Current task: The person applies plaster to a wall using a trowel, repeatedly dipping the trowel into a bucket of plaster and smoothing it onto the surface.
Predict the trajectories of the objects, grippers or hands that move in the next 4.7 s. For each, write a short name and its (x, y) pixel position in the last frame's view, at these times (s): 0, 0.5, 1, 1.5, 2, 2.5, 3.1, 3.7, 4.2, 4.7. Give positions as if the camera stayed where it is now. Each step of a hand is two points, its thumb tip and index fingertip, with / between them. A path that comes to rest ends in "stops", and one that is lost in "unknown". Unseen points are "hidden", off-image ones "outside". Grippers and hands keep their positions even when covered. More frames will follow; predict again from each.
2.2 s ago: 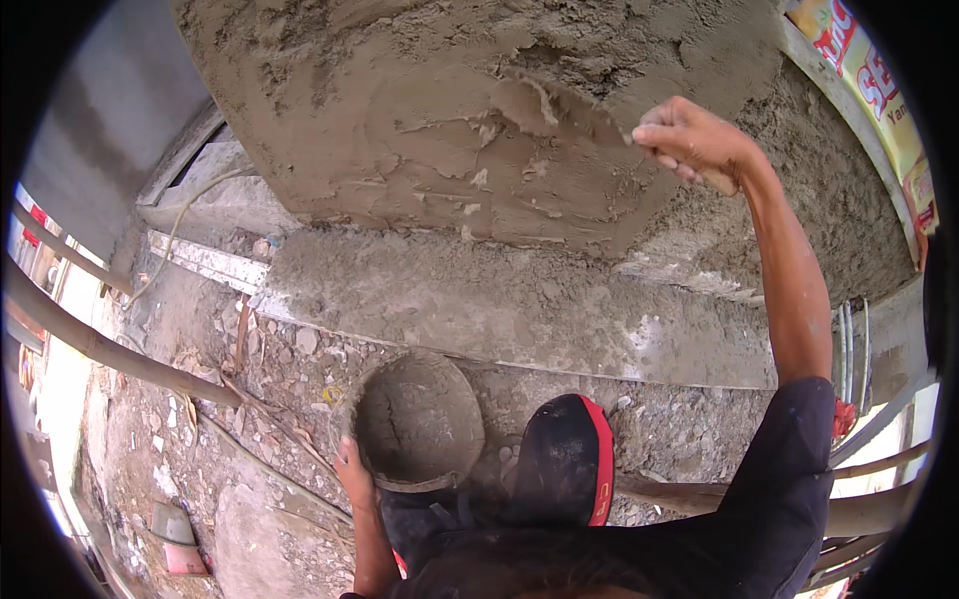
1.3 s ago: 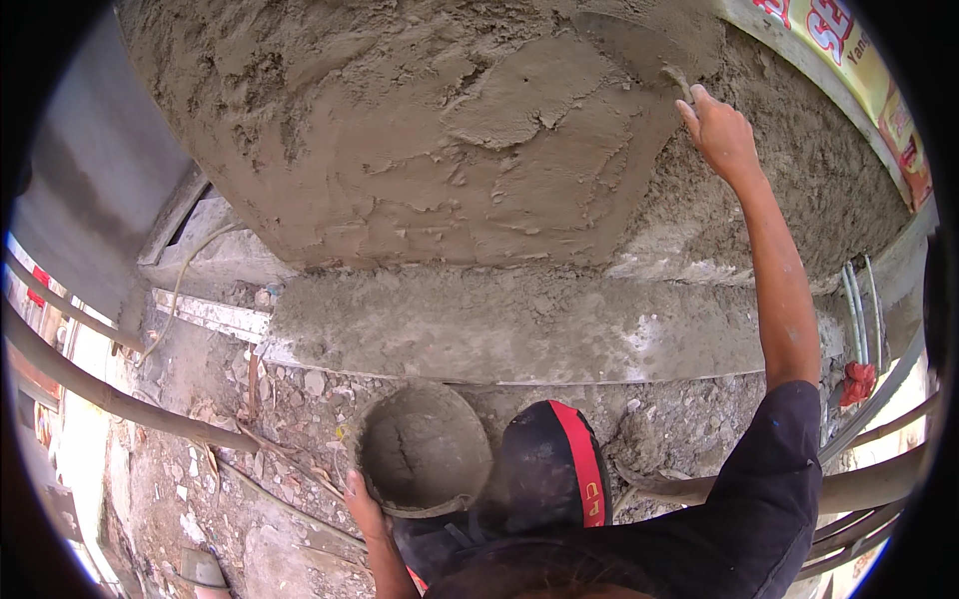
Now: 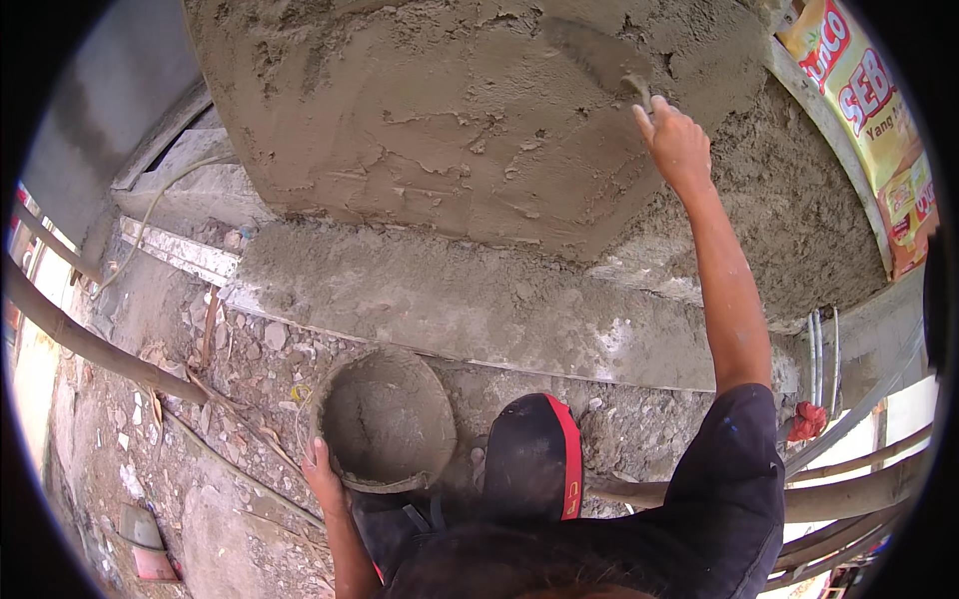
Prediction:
pointed steel trowel with wooden handle: (602, 60) (503, 134) (627, 119) (564, 201) (415, 398) (422, 452) (409, 404) (255, 379) (329, 103) (356, 150)
white plaster-coated bucket with wire handle: (385, 419) (382, 419) (385, 421) (387, 416) (398, 417) (389, 430) (367, 427) (352, 530) outside (212, 502)
left hand: (317, 440)/(326, 429) (318, 441)/(327, 428) (321, 442)/(330, 432) (343, 439)/(329, 424) (396, 438)/(357, 412) (375, 435)/(346, 412) (325, 453)/(304, 454) outside/(328, 589) outside (209, 594)/(214, 588)
right hand: (638, 110)/(658, 112) (521, 174)/(535, 181) (617, 167)/(624, 177) (583, 233)/(600, 234) (443, 410)/(455, 403) (455, 461)/(455, 442) (460, 405)/(465, 387) (331, 319)/(396, 319) (383, 111)/(411, 111) (380, 164)/(402, 158)

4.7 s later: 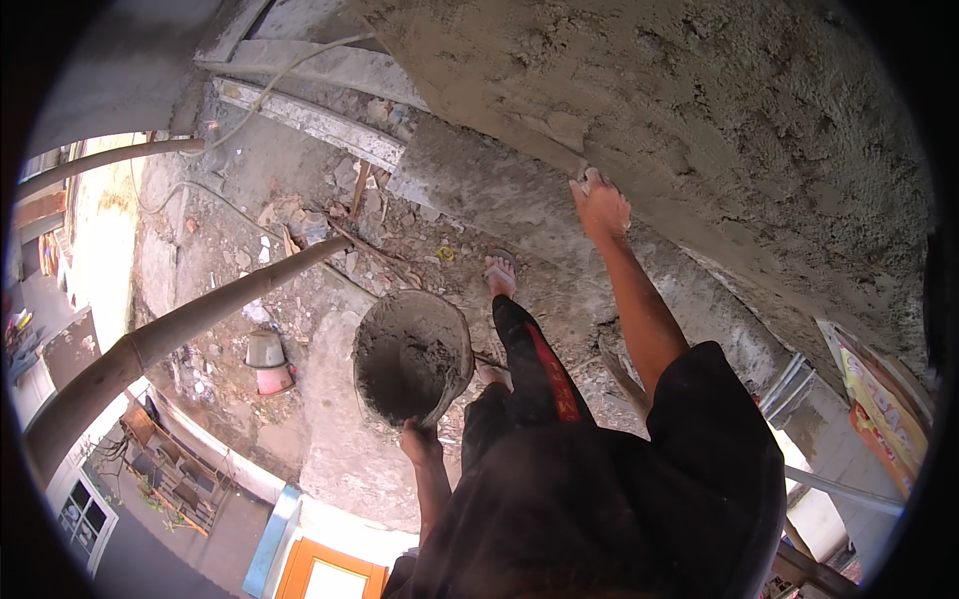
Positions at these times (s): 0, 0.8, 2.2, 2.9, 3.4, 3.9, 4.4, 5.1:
pointed steel trowel with wooden handle: (554, 151) (538, 311) (382, 443) (548, 184) (544, 136) (657, 111) (426, 376) (367, 434)
white plaster-coated bucket with wire handle: (412, 359) (415, 363) (364, 446) (375, 386) (396, 328) (390, 338) (377, 433) (359, 470)
left hand: (412, 417)/(415, 412) (381, 396)/(383, 396) (313, 458)/(320, 449) (334, 427)/(348, 428) (344, 384)/(358, 381) (338, 378)/(349, 378) (318, 417)/(316, 429) (298, 456)/(296, 455)
right hand: (573, 184)/(589, 179) (587, 350)/(593, 327) (438, 455)/(442, 438) (582, 246)/(593, 226) (563, 171)/(580, 157) (671, 201)/(693, 200) (477, 388)/(483, 370) (419, 474)/(436, 460)

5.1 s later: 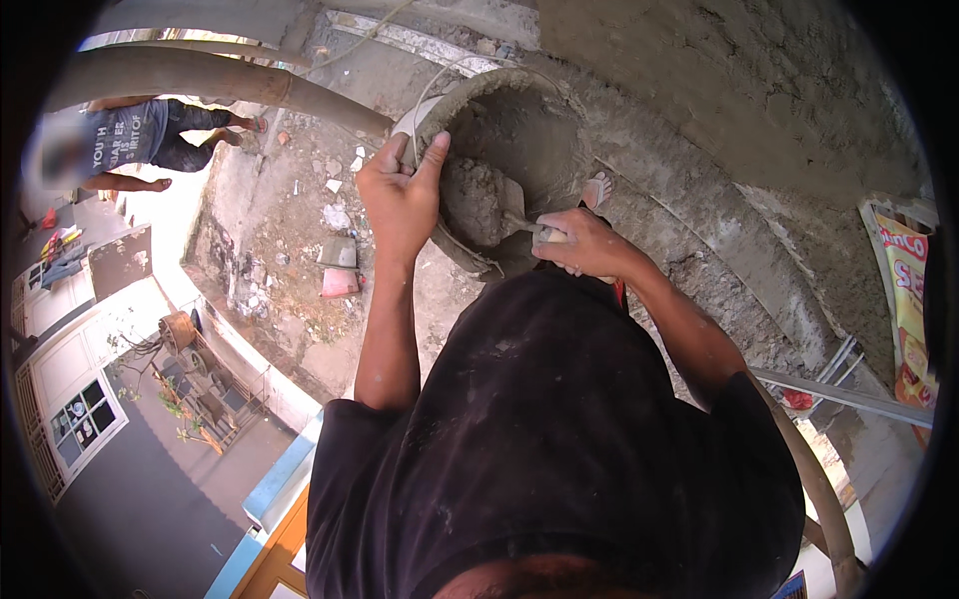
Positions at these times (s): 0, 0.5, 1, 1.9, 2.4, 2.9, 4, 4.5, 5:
pointed steel trowel with wooden handle: (487, 205) (552, 221) (752, 82) (715, 27) (724, 114) (739, 106) (646, 192) (582, 162) (555, 211)
white plaster-coated bucket with wire handle: (499, 172) (523, 191) (522, 238) (574, 213) (575, 215) (585, 218) (614, 181) (599, 165) (601, 196)
left hand: (446, 135)/(435, 151) (451, 191)/(451, 192) (462, 256)/(465, 264) (518, 240)/(519, 243) (521, 242)/(527, 250) (532, 250)/(541, 262) (570, 135)/(555, 149) (603, 123)/(569, 119) (638, 175)/(601, 157)
right hand: (533, 255)/(548, 254) (617, 253)/(629, 238) (787, 129)/(795, 139) (729, 69)/(740, 71) (747, 150)/(755, 149) (754, 145)/(763, 149) (687, 226)/(694, 223) (558, 209)/(572, 218) (527, 242)/(534, 259)

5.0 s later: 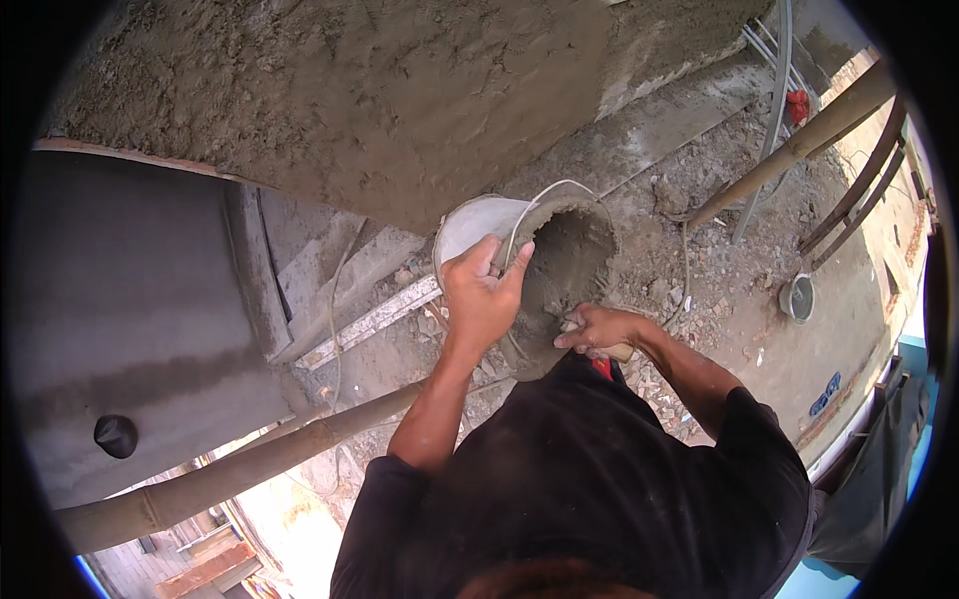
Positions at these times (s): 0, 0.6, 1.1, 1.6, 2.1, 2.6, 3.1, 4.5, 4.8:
pointed steel trowel with wooden handle: (545, 310) (504, 235) (678, 201) (539, 164) (516, 80) (462, 59) (454, 264) (418, 228) (535, 176)
white plaster-coated bucket with wire handle: (527, 279) (482, 231) (439, 338) (438, 321) (451, 304) (432, 302) (430, 258) (414, 200) (437, 225)
left hand: (522, 242)/(499, 265) (407, 238)/(405, 241) (388, 351)/(386, 349) (384, 348)/(390, 354) (406, 324)/(408, 327) (389, 310)/(396, 323) (378, 249)/(375, 259) (338, 184)/(333, 185) (368, 216)/(367, 224)
right hand: (557, 344)/(576, 346) (533, 287)/(548, 292) (632, 178)/(619, 192) (509, 192)/(526, 202) (501, 102)/(494, 114) (444, 80)/(422, 94) (493, 287)/(499, 280) (448, 294)/(459, 298) (522, 254)/(528, 259)

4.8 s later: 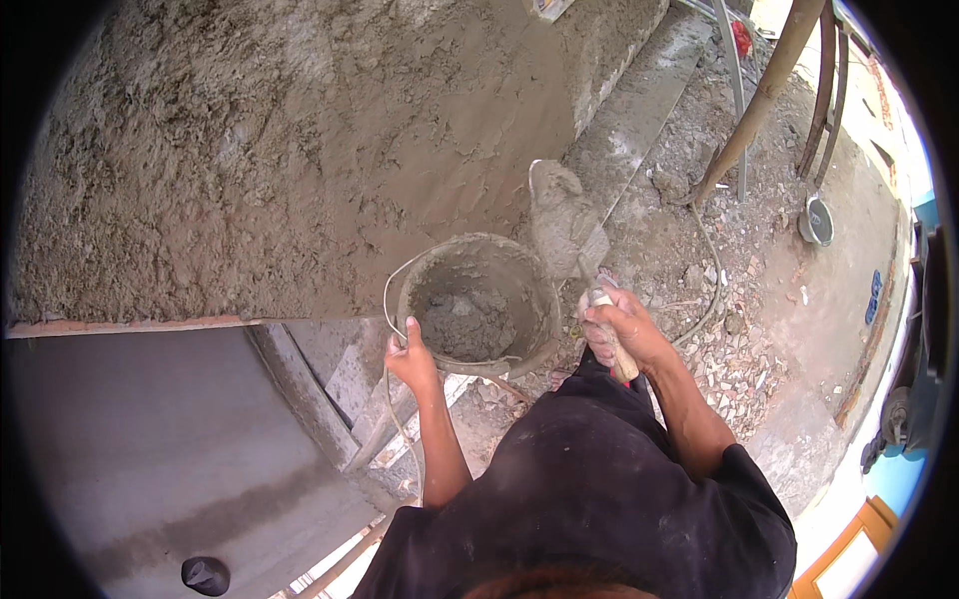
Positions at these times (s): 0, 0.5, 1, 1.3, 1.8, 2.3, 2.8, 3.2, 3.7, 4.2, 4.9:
pointed steel trowel with wooden handle: (569, 232) (585, 102) (547, 75) (528, 82) (487, 32) (523, 112) (428, 109) (509, 270) (540, 290) (480, 295) (746, 168)
white plaster-coated bucket with wire handle: (479, 304) (486, 348) (496, 346) (505, 342) (497, 331) (505, 335) (492, 338) (501, 309) (517, 275) (473, 288) (480, 388)
left hand: (409, 317)/(410, 324) (427, 369)/(427, 369) (443, 375)/(447, 381) (452, 365)/(457, 371) (447, 356)/(452, 366) (452, 356)/(459, 371) (438, 353)/(436, 354) (451, 300)/(445, 305) (474, 249)/(457, 280) (393, 309)/(393, 311) (421, 411)/(418, 412)
right hand: (584, 314)/(589, 316) (546, 109)/(559, 115) (549, 109)/(543, 122) (524, 104)/(518, 119) (490, 58)/(477, 77) (518, 131)/(506, 144) (435, 146)/(431, 172) (555, 291)/(552, 282) (585, 318)/(589, 306) (526, 348)/(541, 347) (666, 155)/(667, 168)

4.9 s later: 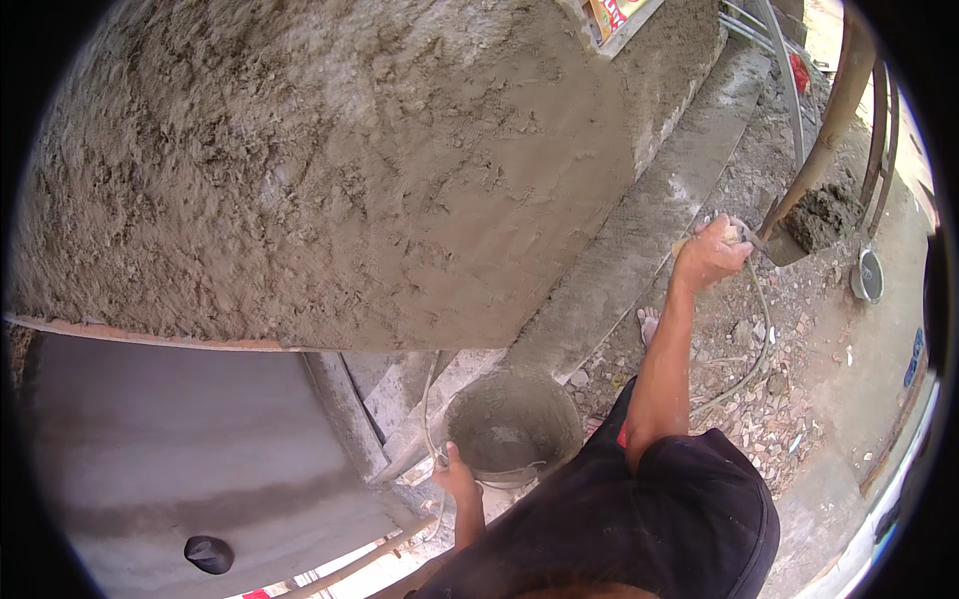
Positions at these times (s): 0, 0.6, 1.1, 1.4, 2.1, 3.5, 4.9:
pointed steel trowel with wooden handle: (802, 232) (568, 164) (566, 43) (555, 103) (578, 74) (482, 219) (564, 306)
white plaster-coated bucket with wire handle: (511, 428) (518, 418) (531, 393) (528, 378) (533, 402) (533, 374) (518, 333)
left hand: (449, 443)/(448, 443) (460, 443)/(464, 446) (473, 420)/(477, 425) (472, 408)/(477, 410) (477, 423)/(480, 432) (471, 381)/(474, 384) (440, 346)/(441, 343)
right hand: (721, 213)/(721, 227) (589, 218)/(601, 210) (588, 76)/(602, 81) (567, 133)/(571, 153) (590, 99)/(599, 111) (500, 255)/(506, 283) (600, 372)/(598, 379)

